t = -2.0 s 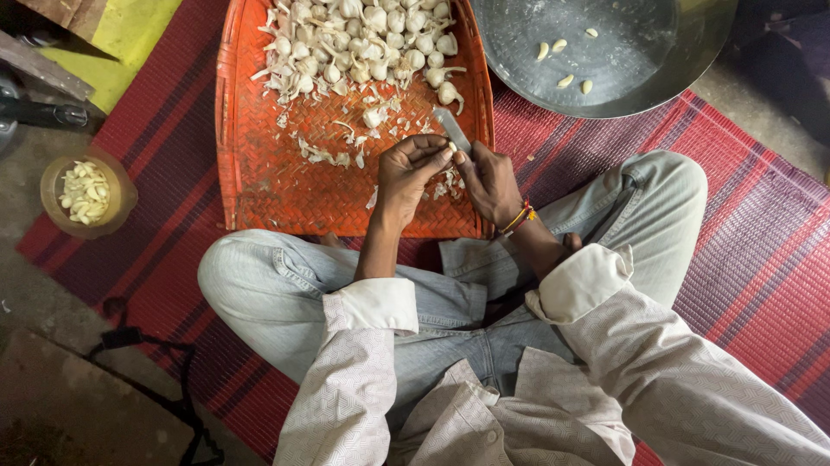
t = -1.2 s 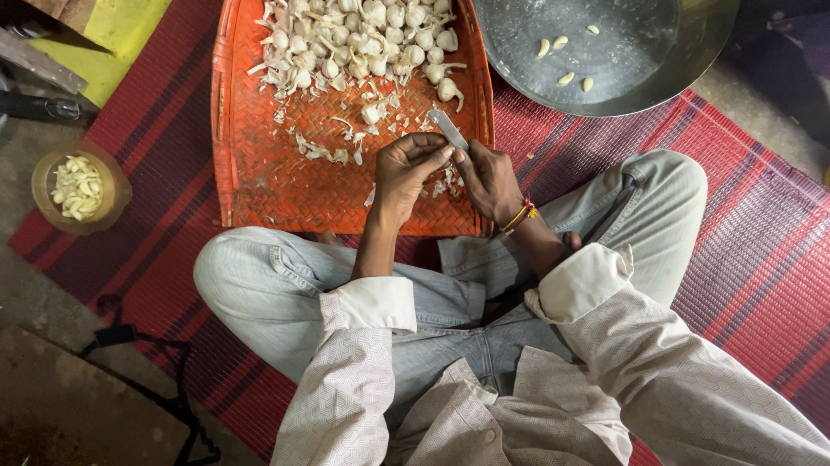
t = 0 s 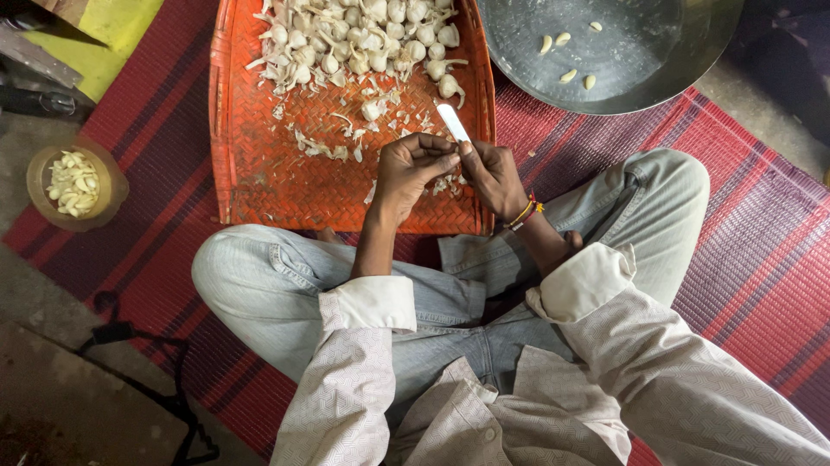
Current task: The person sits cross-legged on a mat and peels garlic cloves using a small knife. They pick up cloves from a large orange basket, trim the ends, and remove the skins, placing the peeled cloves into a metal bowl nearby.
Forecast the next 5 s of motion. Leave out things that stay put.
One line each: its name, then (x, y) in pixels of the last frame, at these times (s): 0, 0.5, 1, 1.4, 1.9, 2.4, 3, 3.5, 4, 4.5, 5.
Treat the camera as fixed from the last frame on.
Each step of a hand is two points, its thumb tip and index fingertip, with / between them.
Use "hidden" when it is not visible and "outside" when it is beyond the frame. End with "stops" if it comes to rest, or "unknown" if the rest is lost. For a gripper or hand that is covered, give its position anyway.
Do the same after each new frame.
small knife: (460, 136) (459, 133) (465, 125) (467, 127) (475, 126) (458, 134) stops
garlic clove: (458, 150) (459, 149) (461, 146) (457, 143) (443, 135) (449, 140) (449, 147) stops
left hand: (453, 160)/(451, 146) (455, 158)/(450, 144) (459, 160)/(457, 138) (458, 153)/(461, 132) (441, 142)/(444, 119) (444, 144)/(448, 128) (447, 147)/(455, 143) stops

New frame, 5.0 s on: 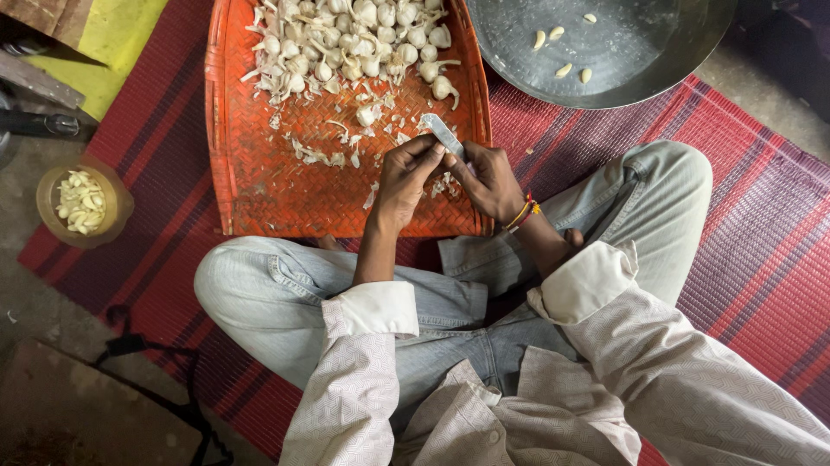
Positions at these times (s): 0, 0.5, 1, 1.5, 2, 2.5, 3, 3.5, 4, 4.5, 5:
small knife: (450, 141) (454, 137) (460, 136) (459, 132) (467, 127) (459, 134) (461, 135) (464, 132) (466, 130) (476, 123) (461, 132)
garlic clove: (445, 151) (448, 147) (452, 145) (451, 142) (447, 139) (452, 142) (457, 143) (459, 142) (458, 142) (450, 137) (447, 136)
left hand: (442, 149)/(451, 147) (444, 149)/(449, 139) (446, 151)/(451, 138) (448, 147)/(448, 130) (443, 144)/(445, 129) (447, 147)/(448, 128) (452, 149)/(449, 132) (457, 152)/(455, 135) (456, 154)/(452, 133) (448, 149)/(449, 129) (442, 144)/(444, 129)
right hand: (447, 157)/(466, 173) (457, 148)/(459, 170) (463, 145)/(453, 163) (465, 144)/(462, 173) (473, 141)/(463, 165) (458, 150)/(460, 165) (468, 148)/(458, 168) (473, 145)/(465, 172) (473, 144)/(467, 173) (480, 133)/(473, 162) (458, 151)/(466, 161)

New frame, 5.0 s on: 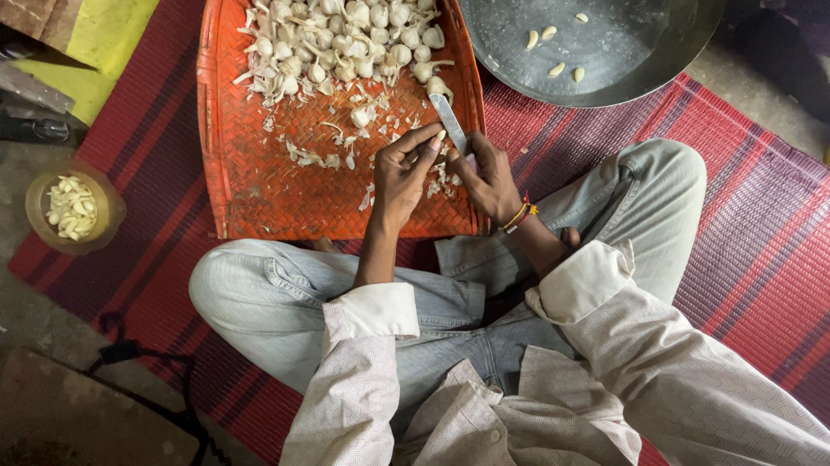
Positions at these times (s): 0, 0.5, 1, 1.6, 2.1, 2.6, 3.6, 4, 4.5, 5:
left hand: (437, 144)/(438, 128) (442, 151)/(443, 133) (442, 152)/(442, 138) (449, 155)/(448, 134) (444, 153)/(449, 139) (435, 146)/(438, 131) stops

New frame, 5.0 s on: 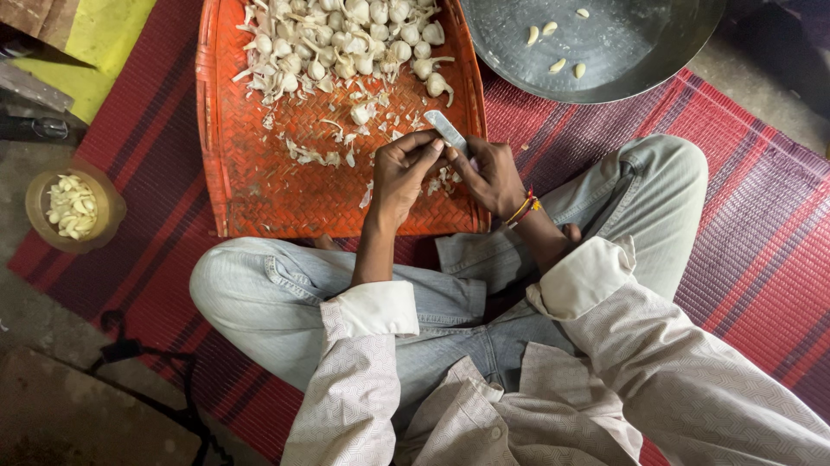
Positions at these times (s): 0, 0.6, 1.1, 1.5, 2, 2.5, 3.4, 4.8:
garlic clove: (445, 142) (445, 142) (446, 142) (445, 142) (443, 147) (445, 149) (444, 149) (416, 135)
left hand: (438, 145)/(444, 137) (438, 145)/(442, 135) (440, 148)/(443, 138) (440, 147)/(443, 137) (441, 147)/(447, 139) (441, 148)/(448, 146) (438, 147)/(447, 147) (410, 135)/(414, 130)

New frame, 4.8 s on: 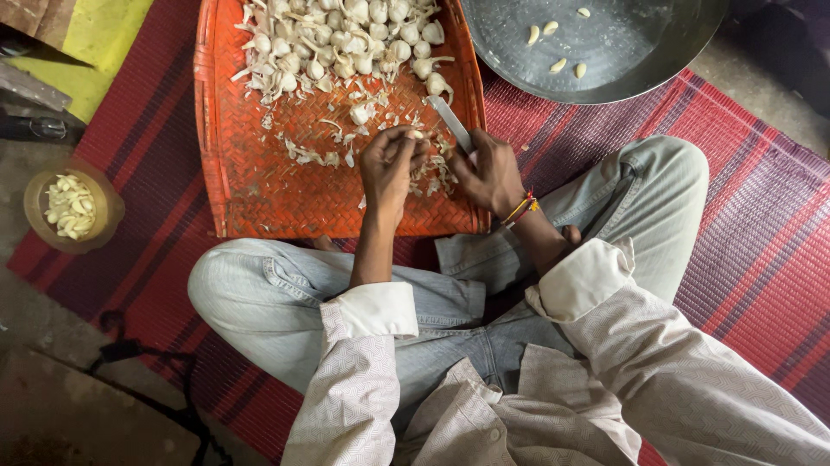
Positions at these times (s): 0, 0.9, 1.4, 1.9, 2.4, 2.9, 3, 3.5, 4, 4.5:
small knife: (458, 131) (470, 120) (618, 15) (614, 17) (531, 57) (439, 137) (433, 142) (443, 180) (449, 182) (446, 172)
garlic clove: (415, 135) (447, 153) (507, 121) (572, 87) stops
small garlic bulb: hidden hidden hidden hidden (394, 100) (406, 150) (417, 161) (352, 135) hidden hidden
left hand: (409, 135)/(413, 130) (445, 161)/(441, 147) (425, 151)/(423, 146) (394, 56)/(394, 29) (404, 106)/(399, 83) (398, 146)/(410, 154) (418, 166)/(416, 162) (367, 152)/(342, 124) (344, 112)/(325, 78) (361, 111)/(347, 83)
right hand: (454, 150)/(468, 157) (453, 142)/(452, 155) (578, 43)/(586, 47) (579, 44)/(588, 54) (514, 89)/(524, 91) (431, 172)/(437, 172) (423, 173)/(430, 173) (435, 196)/(440, 206) (440, 201)/(443, 208) (441, 192)/(443, 195)

